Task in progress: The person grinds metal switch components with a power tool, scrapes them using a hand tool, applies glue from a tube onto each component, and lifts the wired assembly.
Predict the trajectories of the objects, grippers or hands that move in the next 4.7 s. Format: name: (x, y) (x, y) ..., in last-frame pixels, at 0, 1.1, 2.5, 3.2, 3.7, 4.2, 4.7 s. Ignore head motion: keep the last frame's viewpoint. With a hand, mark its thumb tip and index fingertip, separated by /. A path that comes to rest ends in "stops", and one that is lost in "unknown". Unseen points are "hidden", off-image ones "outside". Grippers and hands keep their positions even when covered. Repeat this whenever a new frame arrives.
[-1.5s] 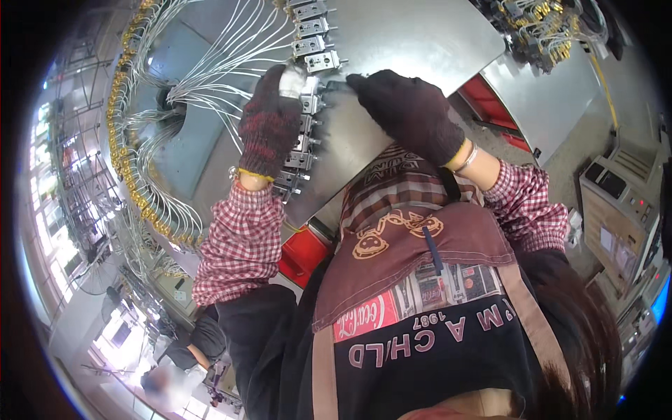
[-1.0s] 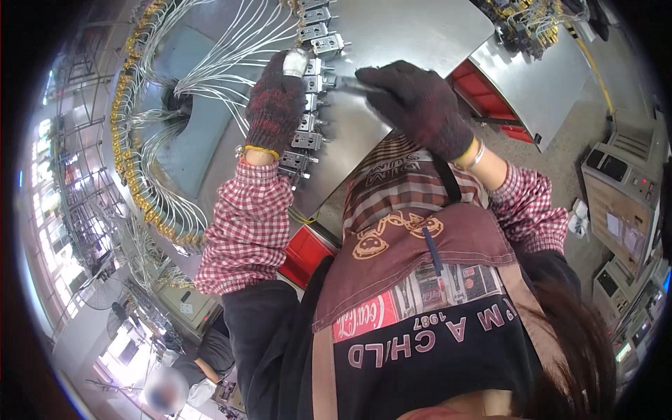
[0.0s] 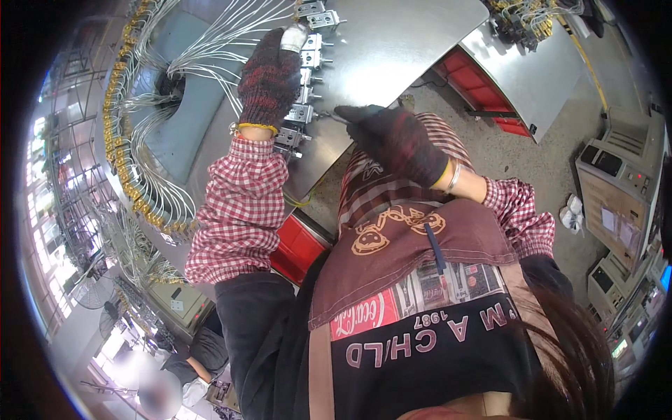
thin dark metal hand tool: (332, 115) (346, 80) (335, 116) (501, 70) (455, 29) hidden hidden
bundle of wired metal switches: (194, 65) (191, 50) (191, 53) (191, 53) (191, 78) (186, 81) (180, 84)
left hand: (302, 46)/(290, 30) (299, 73)/(296, 65) (287, 85)/(287, 66) (237, 74)/(220, 62) (243, 19)/(229, 21) (258, 26)/(241, 23) (252, 11)/(242, 10)
right hand: (360, 136)/(345, 116) (376, 87)/(361, 70) (359, 123)/(342, 103) (507, 79)/(503, 70) (470, 39)/(464, 28) outside outside

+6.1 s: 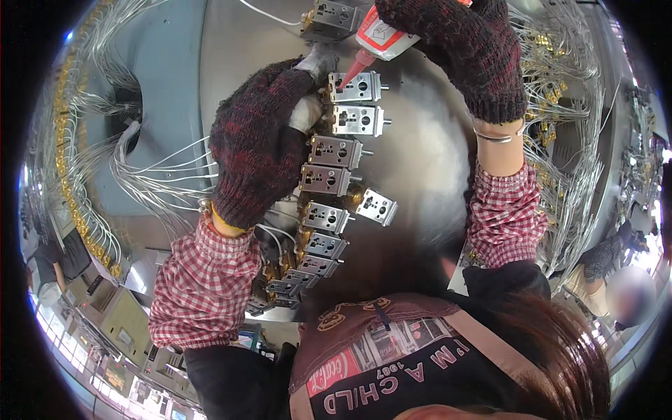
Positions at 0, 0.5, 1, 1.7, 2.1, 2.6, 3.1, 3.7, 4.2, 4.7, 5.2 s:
red and white glue tube: (391, 31) (399, 42) (414, 62) (412, 96) (386, 131) (455, 187) (456, 190) (390, 195) (394, 220) (393, 225) (379, 236)
left hand: (300, 107)/(312, 71) (294, 110)/(310, 70) (305, 101)/(320, 65) (316, 98)/(319, 64) (315, 107)/(316, 67) (306, 90)/(316, 56) (313, 91)/(327, 57) (310, 84)/(321, 48) (309, 86)/(319, 53) (309, 85)/(317, 49) (299, 95)/(313, 49)
right hand: (383, 3)/outside (397, 16)/outside (393, 72)/(428, 32) (406, 112)/(414, 68) (393, 170)/(371, 105) (445, 172)/(470, 169) (437, 188)/(471, 161) (359, 218)/(380, 192) (379, 249)/(352, 209) (381, 248)/(345, 232) (377, 248)/(347, 229)

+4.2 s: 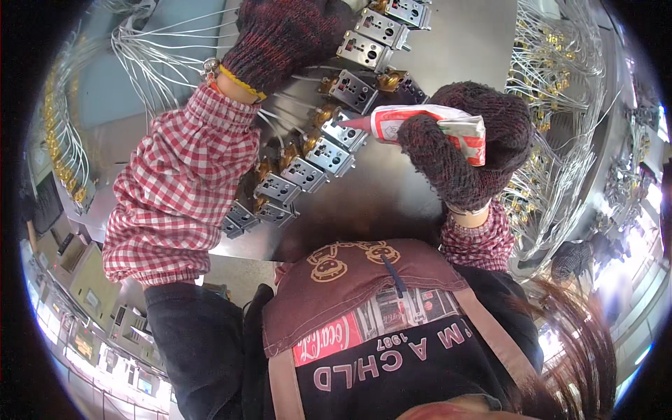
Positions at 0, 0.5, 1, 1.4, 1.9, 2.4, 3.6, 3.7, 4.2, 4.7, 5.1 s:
red and white glue tube: (422, 123) (405, 151) (382, 171) (377, 173) (366, 196) (351, 205) (291, 201) (297, 196) (364, 200) (317, 216) (304, 217)
left hand: outside outside outside outside outside outside outside outside (280, 19)/outside (157, 229)/(136, 197) (174, 223)/(151, 194)
right hand: (403, 152)/(378, 103) (391, 172)/(350, 153) (380, 182)/(348, 159) (355, 195)/(321, 172) (353, 209)/(320, 180) (334, 234)/(302, 210) (316, 235)/(281, 201) (314, 214)/(281, 187) (351, 199)/(373, 187) (304, 213)/(328, 203) (291, 212)/(309, 207)

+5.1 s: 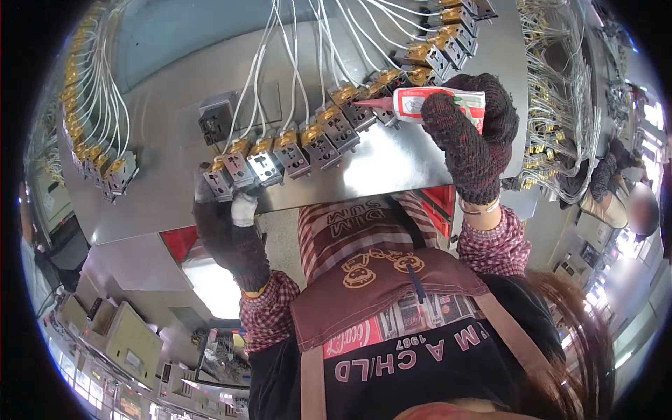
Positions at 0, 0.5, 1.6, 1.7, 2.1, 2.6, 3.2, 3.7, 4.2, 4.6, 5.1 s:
red and white glue tube: (433, 106) (431, 138) (395, 168) (383, 166) (375, 175) (365, 168) (359, 174) (375, 176) (452, 126) (502, 150) (476, 134)
bundle of wired metal switches: (299, 31) (299, 31) (299, 31) (299, 31) (299, 31) (299, 31) (299, 31) (299, 31) outside outside outside
left hand: (242, 192)/(205, 171) (246, 195)/(210, 175) (259, 192)/(216, 169) (260, 193)/(217, 170) (263, 192)/(223, 168) (273, 189)/(228, 167) (289, 186)/(239, 165) (285, 190)/(239, 167) (163, 19)/outside outside outside
right hand: (420, 101)/(434, 95) (408, 147)/(424, 131) (391, 186)/(357, 155) (386, 188)/(351, 155) (375, 199)/(342, 165) (341, 208)/(311, 160) (345, 219)/(302, 193) (371, 215)/(361, 177) (450, 125)/(457, 126) (503, 148)/(508, 146) (479, 123)/(478, 138)

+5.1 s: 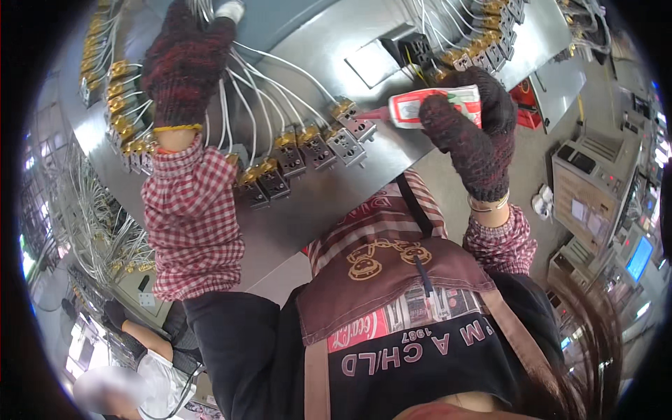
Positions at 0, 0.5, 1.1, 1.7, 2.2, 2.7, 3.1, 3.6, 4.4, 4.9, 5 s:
red and white glue tube: (428, 107) (426, 113) (414, 131) (402, 137) (399, 144) (377, 173) (360, 173) (345, 155) (446, 113) (466, 143) (465, 145)
bundle of wired metal switches: (220, 37) (235, 36) (247, 53) (257, 61) (273, 63) (298, 60) (300, 61) (305, 61) (312, 29) (346, 10) (346, 10)
left hand: (229, 17)/(181, 11) (240, 2)/outside outside outside outside outside outside outside outside (167, 53)/(196, 38) (167, 55)/(208, 35)
right hand: (422, 99)/(436, 107) (411, 120)/(430, 95) (397, 140)/(417, 123) (387, 180)/(394, 143) (373, 194)/(351, 151) (365, 212)/(339, 168) (354, 208)/(330, 172) (349, 189)/(333, 160) (446, 110)/(453, 106) (462, 137)/(471, 139) (460, 140)/(468, 141)

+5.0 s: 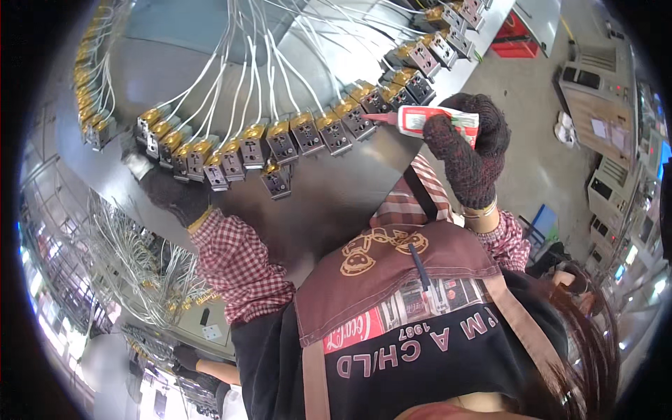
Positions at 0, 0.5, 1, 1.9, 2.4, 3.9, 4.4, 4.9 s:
red and white glue tube: (433, 122) (424, 126) (403, 139) (389, 148) (382, 146) (370, 177) (364, 157) (346, 143)
left hand: (126, 157)/(153, 119) (127, 167)/(145, 128) (136, 165)/(144, 136) (157, 154)/(143, 134) (185, 131)/(145, 136) (209, 134)/(147, 124) (151, 155)/(149, 121) (144, 167)/(152, 120)
right hand: (423, 119)/(435, 115) (413, 130)/(428, 117) (387, 166)/(399, 151) (367, 189)/(369, 168) (356, 192)/(353, 169) (349, 212)/(334, 185) (348, 207)/(327, 178) (338, 198)/(313, 168)

